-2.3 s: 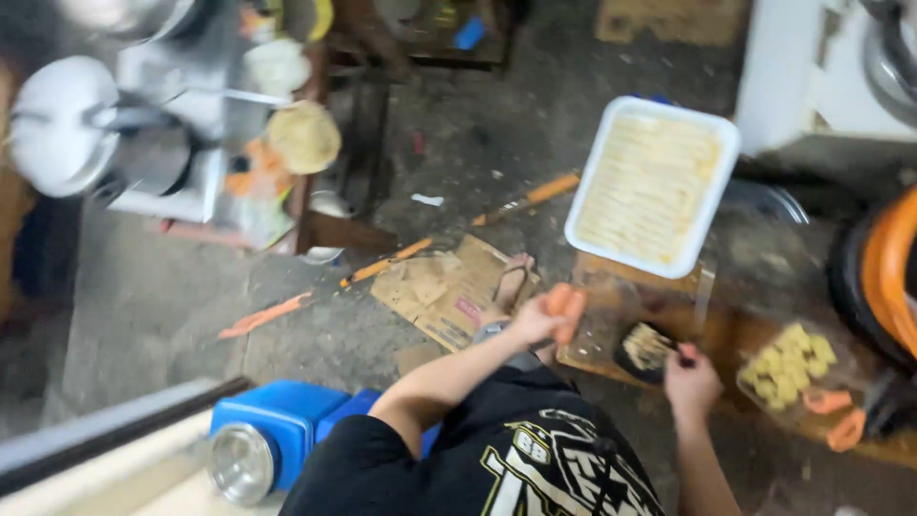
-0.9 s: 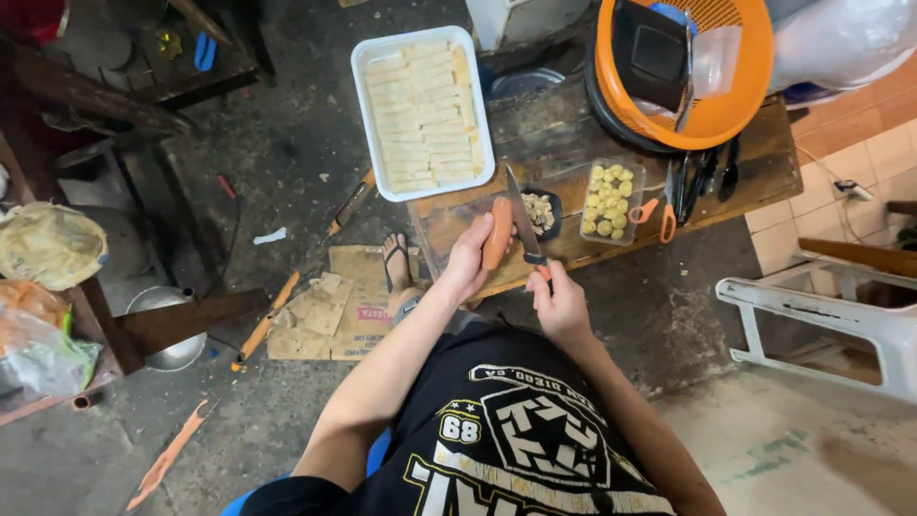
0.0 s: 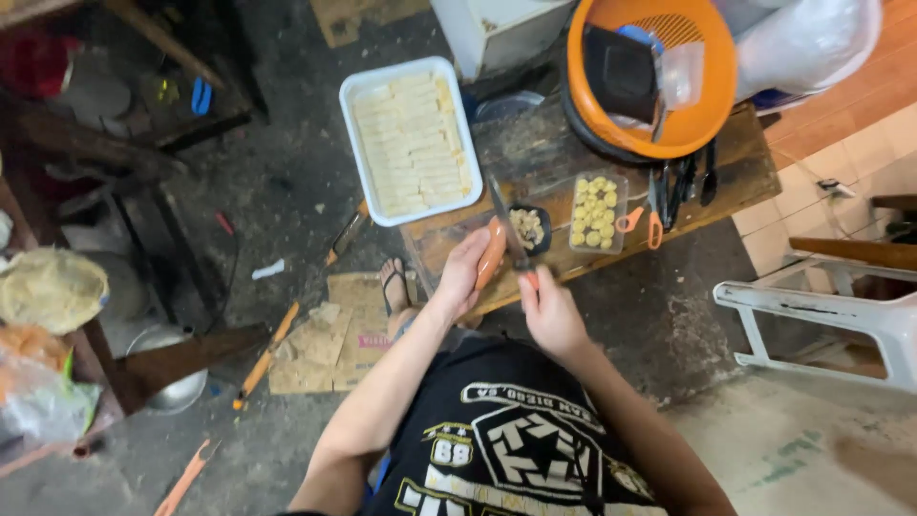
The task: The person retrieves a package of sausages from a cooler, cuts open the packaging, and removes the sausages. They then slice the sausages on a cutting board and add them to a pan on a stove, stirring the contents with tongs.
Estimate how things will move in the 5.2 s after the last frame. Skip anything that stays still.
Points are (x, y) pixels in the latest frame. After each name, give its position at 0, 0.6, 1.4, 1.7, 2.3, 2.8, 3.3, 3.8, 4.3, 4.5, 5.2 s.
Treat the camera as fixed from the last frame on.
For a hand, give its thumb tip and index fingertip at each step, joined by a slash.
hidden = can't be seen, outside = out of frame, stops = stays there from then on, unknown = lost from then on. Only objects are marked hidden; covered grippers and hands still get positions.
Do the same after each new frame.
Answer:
kitchen knife with orange and black handle: (512, 238) (525, 251) (526, 243) (528, 238) (554, 216) (528, 235) (525, 227) (539, 223) (522, 224) (520, 231) (523, 235)
orange-pink sausage: (490, 254) (488, 255) (495, 256) (499, 252) (505, 238) (506, 239) (507, 242) (503, 230) (510, 233) (509, 235) (505, 223)
left hand: (487, 233)/(494, 230) (487, 226)/(500, 240) (493, 230)/(506, 234) (500, 227)/(511, 231) (504, 216)/(504, 224) (508, 210)/(518, 212) (508, 214)/(519, 216) (498, 214)/(510, 216) (506, 207)/(507, 228) (507, 210)/(498, 228) (497, 229)/(518, 195)
right hand: (521, 276)/(529, 286) (527, 277)/(530, 285) (528, 281)/(536, 290) (532, 277)/(537, 286) (551, 266)/(556, 278) (533, 279)/(544, 292) (529, 272)/(539, 284) (541, 272)/(547, 282) (527, 274)/(537, 285) (526, 276)/(536, 288) (530, 282)/(541, 294)

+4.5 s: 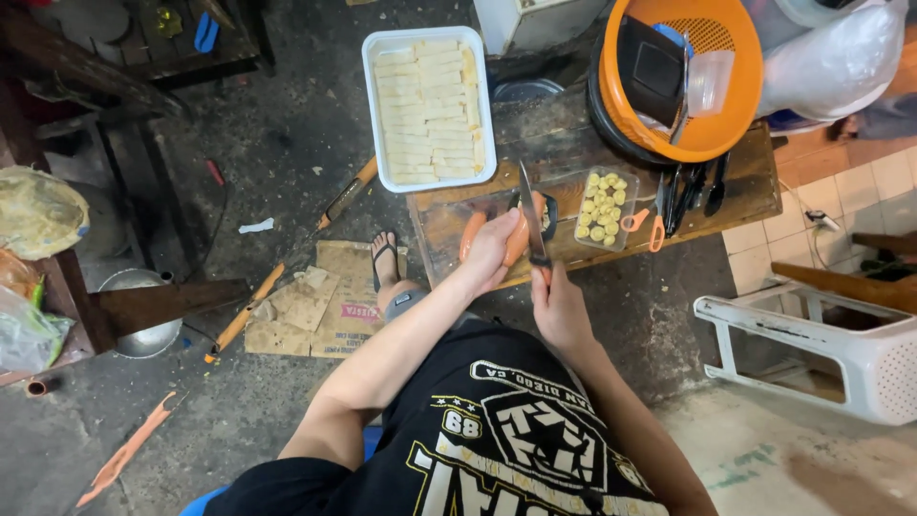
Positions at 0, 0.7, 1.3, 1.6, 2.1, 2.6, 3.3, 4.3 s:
left hand: (525, 203)/(512, 221) (511, 222)/(535, 189) (516, 220)/(538, 185) (527, 229)/(537, 194) (516, 226)/(541, 192) (516, 215)/(536, 190) (520, 213)/(538, 187) (514, 221)/(538, 194)

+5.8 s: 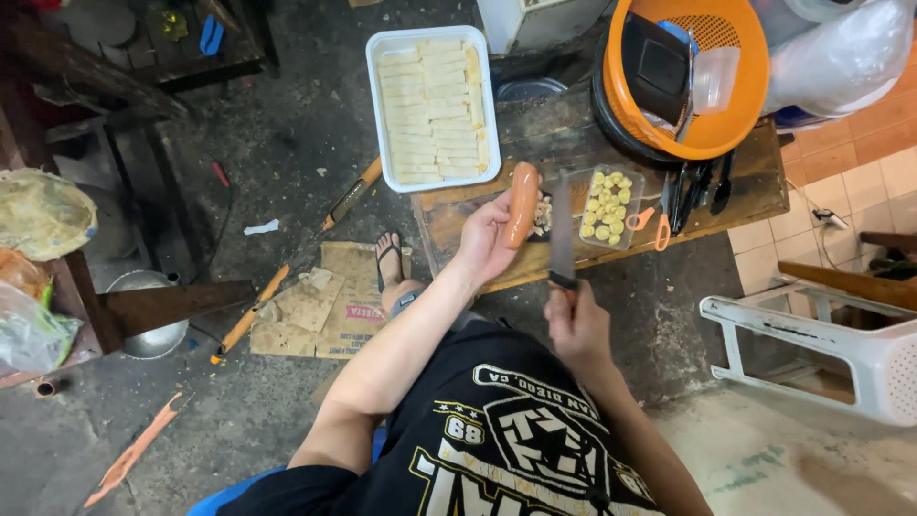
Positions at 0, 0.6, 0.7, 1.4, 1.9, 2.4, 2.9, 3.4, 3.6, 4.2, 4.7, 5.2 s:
kitchen knife with orange and black handle: (562, 244) (558, 235) (554, 230) (539, 222) (559, 216) (536, 232) (537, 228) (538, 234) (536, 238) (533, 228) (530, 233) (529, 243)
orange-pink sausage: (521, 205) (509, 205) (512, 210) (515, 236) (521, 226) (521, 232) (522, 234) (523, 226) stops
left hand: (511, 214)/(534, 186) (501, 190)/(524, 191) (507, 195)/(524, 191) (520, 215)/(529, 204) (526, 220)/(535, 197) (529, 218)/(537, 194) (536, 232)/(539, 195) (538, 247)/(537, 195) (536, 246)/(535, 194) (536, 259)/(538, 202) (532, 257)/(540, 200) (531, 266)/(547, 208)
right hand: (555, 294)/(552, 292) (558, 285)/(555, 289) (554, 279)/(553, 283) (537, 268)/(544, 280) (554, 269)/(555, 279) (535, 276)/(544, 289) (539, 272)/(545, 287) (538, 279)/(548, 290) (536, 281)/(545, 291) (533, 275)/(541, 287) (534, 281)/(543, 292) (532, 288)/(543, 301)

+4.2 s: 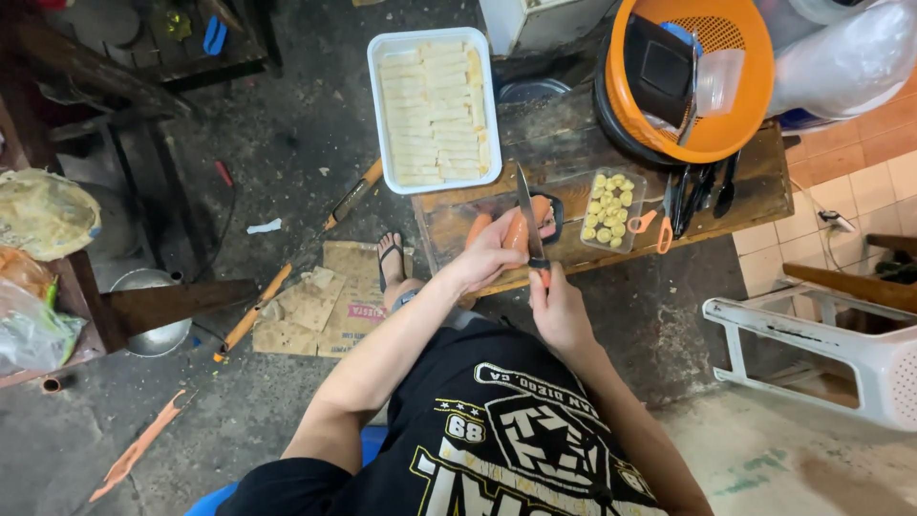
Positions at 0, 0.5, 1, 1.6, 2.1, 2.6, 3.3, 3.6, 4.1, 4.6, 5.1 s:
kitchen knife with orange and black handle: (532, 228) (528, 233) (527, 243) (526, 244) (522, 244) (518, 240) (517, 249) (514, 242) (515, 245) (533, 218) (443, 162)
orange-pink sausage: (523, 229) (524, 223) (526, 227) (513, 216) (524, 216) (521, 212) (514, 209) (513, 209) (513, 209) (474, 212) (337, 135)
left hand: (534, 259)/(537, 202) (530, 257)/(538, 201) (528, 267)/(544, 209) (516, 249)/(522, 185) (521, 257)/(534, 195) (516, 255)/(533, 188) (513, 250)/(524, 184) (510, 250)/(519, 185) (512, 252)/(520, 186) (467, 232)/(479, 185) (338, 138)/(338, 136)
right hand: (530, 275)/(539, 288) (532, 281)/(541, 293) (529, 289)/(540, 301) (529, 292)/(540, 302) (527, 291)/(540, 304) (523, 284)/(536, 298) (527, 295)/(540, 307) (522, 288)/(535, 298) (523, 291)/(536, 300) (525, 268)/(525, 282) (434, 208)/(429, 211)

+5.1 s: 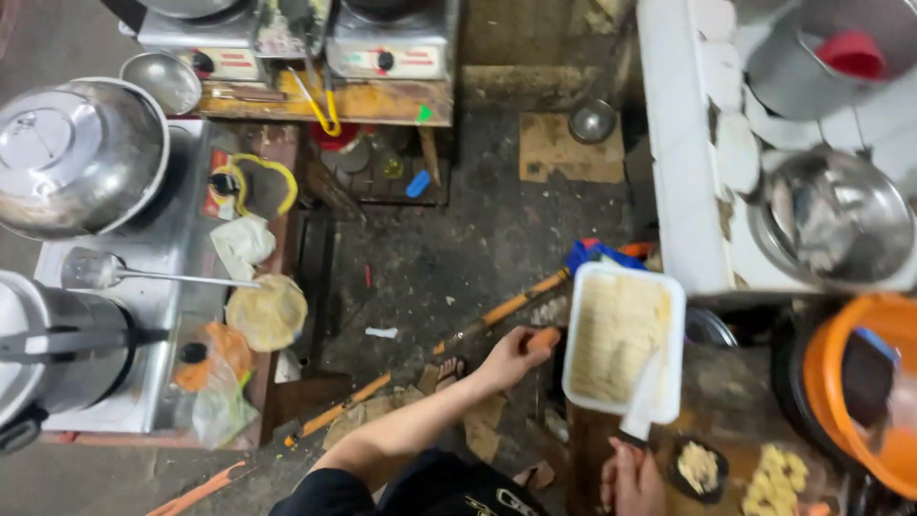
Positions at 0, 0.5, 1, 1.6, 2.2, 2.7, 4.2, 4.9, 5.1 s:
kitchen knife with orange and black handle: (640, 404) (520, 266) (507, 196) (568, 151) (588, 191) outside outside outside outside
orange-pink sausage: (542, 341) (438, 272) outside outside outside hidden hidden hidden hidden
orange-pink sausage: hidden hidden hidden hidden hidden (627, 462) outside outside outside
left hand: (546, 348)/(539, 338) (440, 283)/(437, 268) (311, 5)/outside outside (360, 56)/(361, 54) (451, 343)/(458, 332) (657, 487)/(670, 496) (671, 515)/(677, 506) (655, 499)/(662, 487)
right hand: (625, 448)/(612, 442) (508, 304)/(504, 308) (504, 224)/(503, 237) (562, 174)/(559, 186) (576, 224)/(574, 230) outside outside outside outside

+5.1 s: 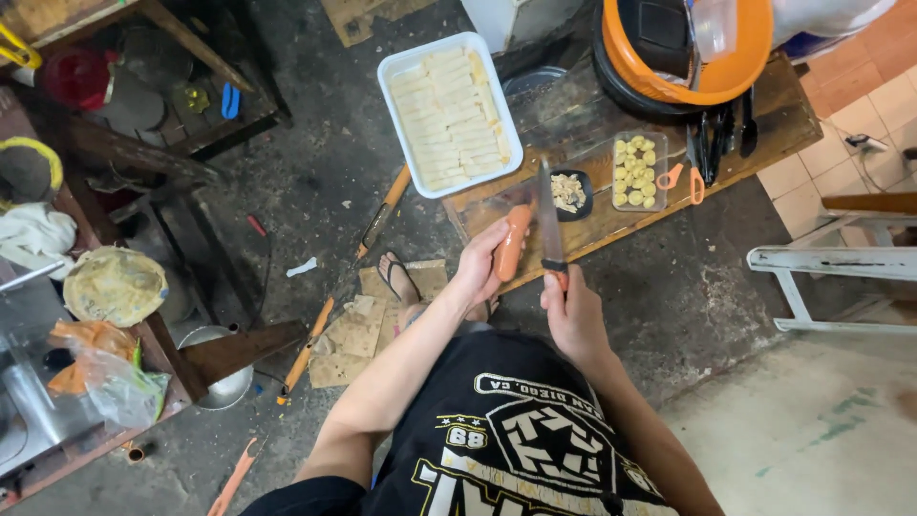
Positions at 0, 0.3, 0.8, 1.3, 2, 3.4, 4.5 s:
kitchen knife with orange and black handle: (550, 229) (540, 239) (536, 249) (544, 233) (536, 236) (533, 249) (526, 255)
orange-pink sausage: (512, 242) (521, 247) (518, 245) (522, 237) (526, 239) (526, 219) (526, 222)
left hand: (509, 224)/(519, 214) (523, 225)/(533, 215) (523, 221)/(533, 212) (517, 220)/(528, 203) (521, 223)/(531, 207) (530, 247)/(535, 198) (521, 263)/(531, 202)
right hand: (549, 275)/(554, 288) (541, 283)/(548, 296) (538, 290)/(544, 304) (545, 283)/(551, 296) (537, 281)/(543, 287) (536, 291)/(544, 300) (533, 300)/(544, 309)

